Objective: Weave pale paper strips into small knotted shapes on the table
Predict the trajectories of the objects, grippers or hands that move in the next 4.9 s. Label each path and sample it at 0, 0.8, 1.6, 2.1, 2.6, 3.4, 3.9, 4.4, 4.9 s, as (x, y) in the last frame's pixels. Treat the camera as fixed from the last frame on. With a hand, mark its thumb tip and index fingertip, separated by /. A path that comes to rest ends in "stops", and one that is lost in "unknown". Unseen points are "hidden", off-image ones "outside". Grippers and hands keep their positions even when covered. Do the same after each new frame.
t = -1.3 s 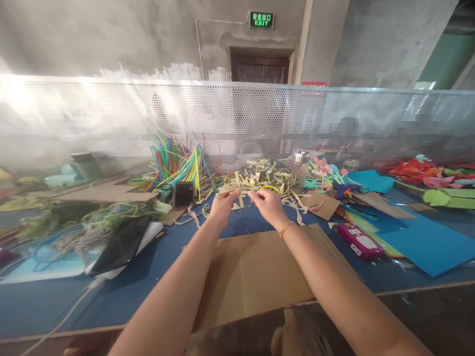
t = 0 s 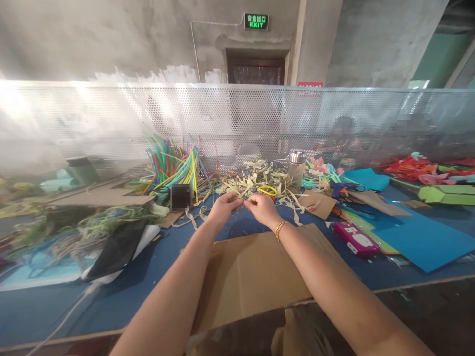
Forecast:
left hand: (245, 200)/(244, 194) (245, 196)/(243, 191) (241, 192)/(234, 194) (242, 193)/(239, 195) (245, 197)/(242, 198) (244, 195)/(243, 196) (246, 198)/(243, 198) (245, 197)/(242, 197) (243, 198)/(239, 197)
right hand: (244, 203)/(248, 210) (246, 197)/(245, 204) (246, 197)/(241, 194) (245, 198)/(243, 200) (246, 198)/(247, 198) (247, 197)/(246, 198) (246, 199)/(247, 200) (246, 201)/(248, 203) (244, 201)/(246, 199)

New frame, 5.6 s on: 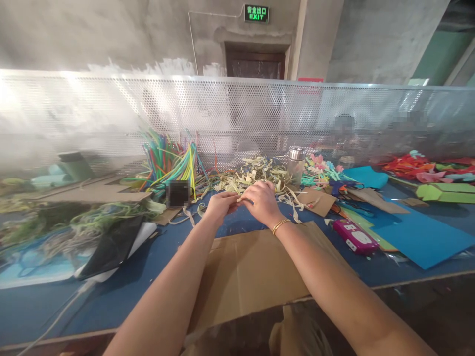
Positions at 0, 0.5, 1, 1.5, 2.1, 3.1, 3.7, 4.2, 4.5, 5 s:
left hand: (243, 197)/(239, 196) (245, 203)/(242, 201) (245, 199)/(245, 192) (246, 199)/(241, 195) (244, 198)/(240, 196) (241, 199)/(236, 196) (245, 204)/(242, 201) (248, 205)/(246, 196) (245, 202)/(243, 197) (247, 198)/(242, 195)

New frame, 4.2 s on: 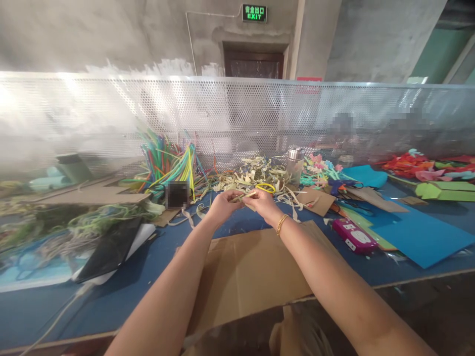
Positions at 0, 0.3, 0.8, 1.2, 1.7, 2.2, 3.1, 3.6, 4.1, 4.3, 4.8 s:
left hand: (247, 205)/(244, 196) (244, 203)/(242, 197) (246, 199)/(241, 196) (242, 196)/(240, 197) (239, 197)/(235, 196) (239, 197)/(233, 201) (241, 198)/(237, 201) (245, 198)/(243, 200) (242, 197)/(239, 196) stops
right hand: (242, 199)/(247, 200) (244, 197)/(247, 197) (245, 193)/(245, 196) (243, 196)/(244, 198) (243, 202)/(238, 197) (238, 210)/(236, 214) (241, 200)/(243, 207) (243, 201)/(247, 208) (245, 197)/(243, 197) stops

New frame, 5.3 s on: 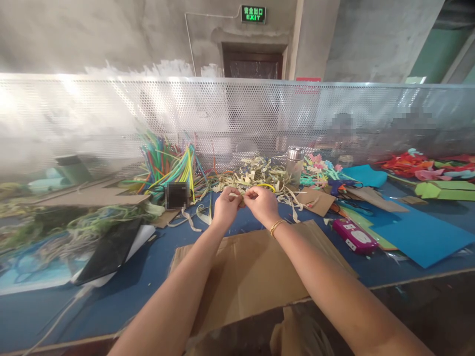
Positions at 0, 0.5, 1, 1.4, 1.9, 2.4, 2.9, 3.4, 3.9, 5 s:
pale woven paper strips: (242, 197) (243, 195) (245, 194) (243, 195) (244, 194) (243, 195) (240, 199) (243, 186) (238, 190) (244, 194)
left hand: (243, 198)/(240, 197) (245, 197)/(241, 195) (248, 198)/(245, 194) (245, 195)/(239, 194) (247, 198)/(242, 194) (242, 190)/(242, 196) (241, 191)/(235, 198) (231, 189)/(233, 188) (238, 188)/(237, 186) (247, 198)/(244, 196)
right hand: (247, 198)/(245, 198) (246, 195)/(245, 194) (248, 195)/(252, 187) (247, 196)/(247, 189) (245, 195)/(242, 191) (245, 193)/(247, 198) (243, 199)/(246, 203) (248, 189)/(248, 188) (247, 192)/(247, 192) (253, 187)/(253, 189)

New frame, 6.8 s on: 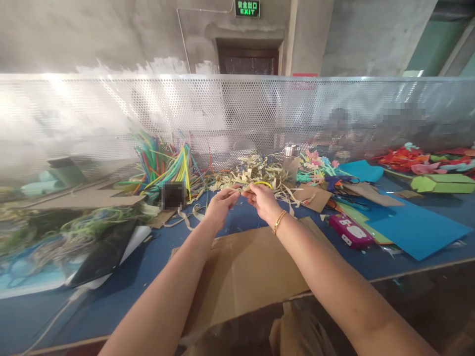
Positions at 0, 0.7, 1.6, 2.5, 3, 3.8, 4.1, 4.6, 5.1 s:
pale woven paper strips: (242, 190) (245, 205) (241, 198) (248, 191) (239, 193) (242, 201) (243, 194) (242, 199) (243, 201)
left hand: (241, 194)/(240, 188) (249, 204)/(248, 204) (244, 202)/(241, 198) (233, 189)/(232, 194) (238, 193)/(236, 189) (246, 200)/(243, 202) (241, 194)/(242, 193) (244, 202)/(242, 198) (247, 202)/(244, 204)
right hand: (249, 183)/(248, 189) (242, 189)/(243, 192) (243, 188)/(243, 189) (252, 182)/(253, 185) (245, 193)/(247, 191) (244, 188)/(247, 193) (247, 185)/(249, 189) (242, 191)/(244, 193) (241, 191)/(244, 194)

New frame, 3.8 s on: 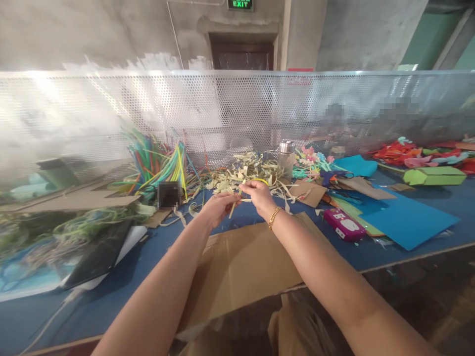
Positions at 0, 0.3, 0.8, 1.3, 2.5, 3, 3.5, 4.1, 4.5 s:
left hand: (242, 198)/(239, 199) (237, 191)/(238, 191) (239, 199)/(238, 195) (243, 200)/(240, 201) (241, 196)/(241, 199) (235, 192)/(239, 191) (239, 197)/(236, 189) (236, 191)/(235, 195) (235, 190)/(234, 193)

